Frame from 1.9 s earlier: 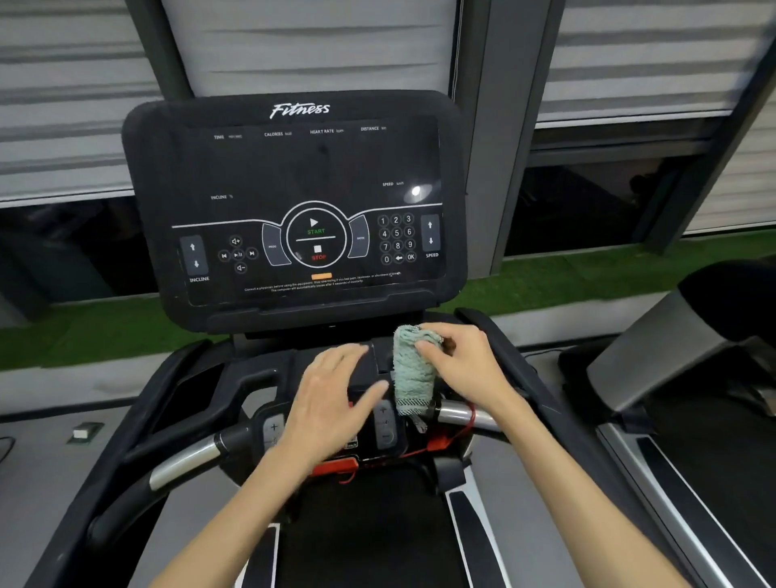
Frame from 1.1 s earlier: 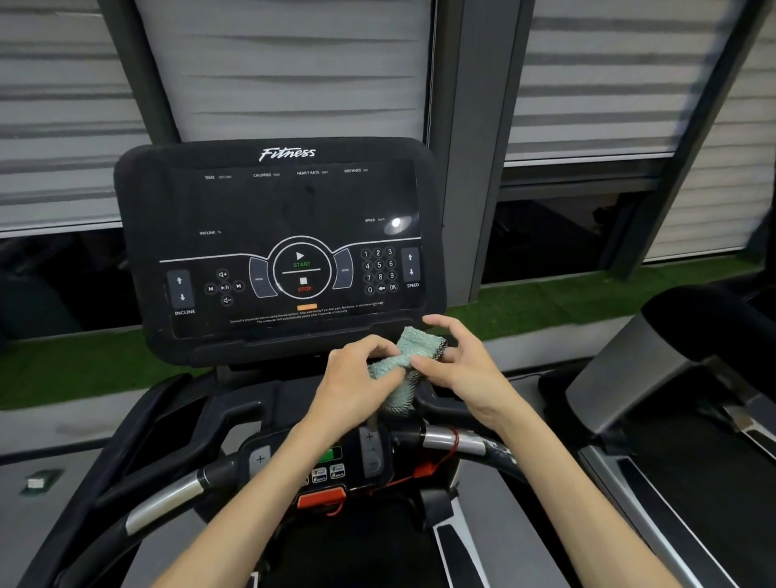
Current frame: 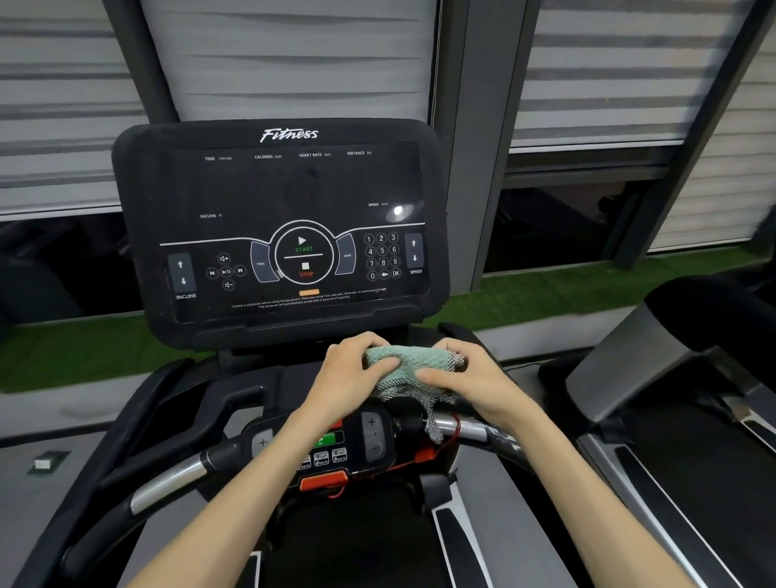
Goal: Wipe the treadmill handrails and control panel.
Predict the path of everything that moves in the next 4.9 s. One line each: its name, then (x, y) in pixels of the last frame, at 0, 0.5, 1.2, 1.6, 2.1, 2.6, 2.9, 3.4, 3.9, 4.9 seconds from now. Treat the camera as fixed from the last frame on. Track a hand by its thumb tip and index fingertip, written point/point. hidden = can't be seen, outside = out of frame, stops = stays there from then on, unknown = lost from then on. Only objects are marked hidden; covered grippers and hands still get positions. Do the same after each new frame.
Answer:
green cleaning rag: (411, 369) (399, 411) (398, 420) (404, 443) (399, 443) (392, 413) (415, 405) (432, 417) (459, 421) (455, 418)
left hand: (397, 357)/(394, 355) (397, 484)/(373, 393) (399, 468)/(381, 382) (399, 465)/(380, 382) (400, 468)/(381, 381) (386, 482)/(374, 401) (399, 459)/(368, 399) (397, 440)/(369, 395) (395, 438)/(369, 395) (392, 436)/(367, 395)
right hand: (416, 374)/(423, 371) (405, 446)/(403, 396) (399, 432)/(396, 400) (401, 476)/(396, 437) (396, 472)/(395, 436) (392, 434)/(393, 399) (441, 447)/(420, 406) (442, 441)/(430, 400) (470, 439)/(454, 412) (461, 429)/(450, 406)

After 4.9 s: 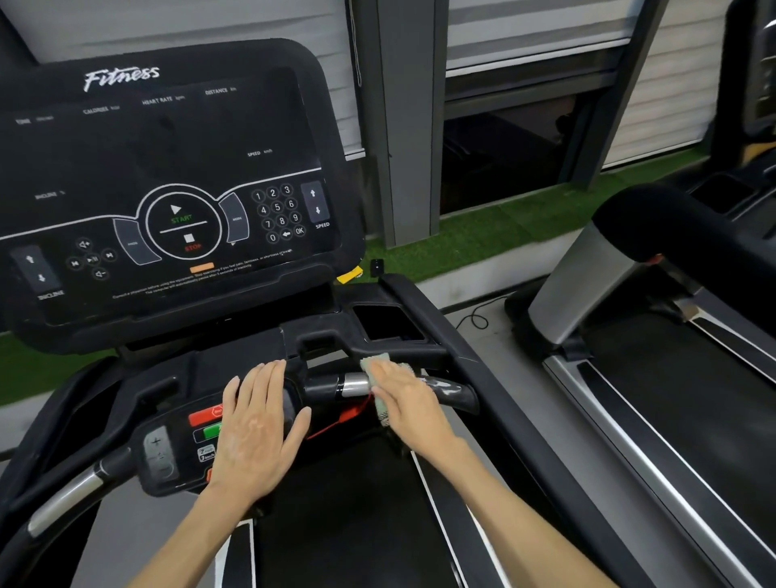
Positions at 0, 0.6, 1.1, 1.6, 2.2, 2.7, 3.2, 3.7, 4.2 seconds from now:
green cleaning rag: (376, 376) (425, 384) (422, 385) (420, 386) (393, 374) (437, 388) (451, 393) (443, 386) (422, 376)
left hand: (304, 408)/(277, 370) (297, 403)/(277, 368) (296, 401)/(278, 369) (293, 401)/(281, 370) (292, 402)/(281, 370) (292, 401)/(280, 371) (305, 396)/(287, 372) (373, 404)/(357, 371) (372, 409)/(359, 367)
right hand: (382, 386)/(370, 365) (432, 388)/(415, 371) (435, 383)/(417, 373) (431, 386)/(411, 371) (400, 396)/(383, 364) (445, 394)/(434, 368) (456, 407)/(443, 369) (455, 404)/(437, 368) (429, 403)/(413, 366)

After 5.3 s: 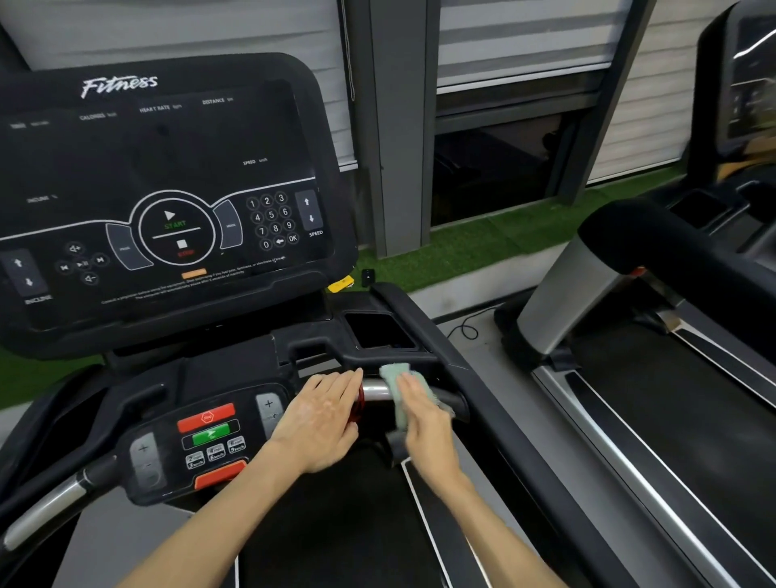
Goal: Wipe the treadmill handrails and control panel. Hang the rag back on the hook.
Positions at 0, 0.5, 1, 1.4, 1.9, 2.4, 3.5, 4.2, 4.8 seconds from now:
green cleaning rag: (395, 384) (423, 389) (395, 381) (379, 378) (416, 385) (284, 285) (99, 296) outside outside
left hand: (356, 422)/(354, 372) (356, 432)/(350, 381) (356, 434)/(350, 386) (355, 428)/(355, 372) (365, 412)/(360, 358) (258, 276)/(256, 261) (55, 250)/(58, 237) outside outside
right hand: (410, 410)/(398, 378) (433, 414)/(430, 377) (408, 417)/(402, 378) (383, 420)/(372, 377) (432, 379)/(416, 361) (300, 273)/(279, 253) (146, 289)/(132, 277) (33, 381)/outside outside

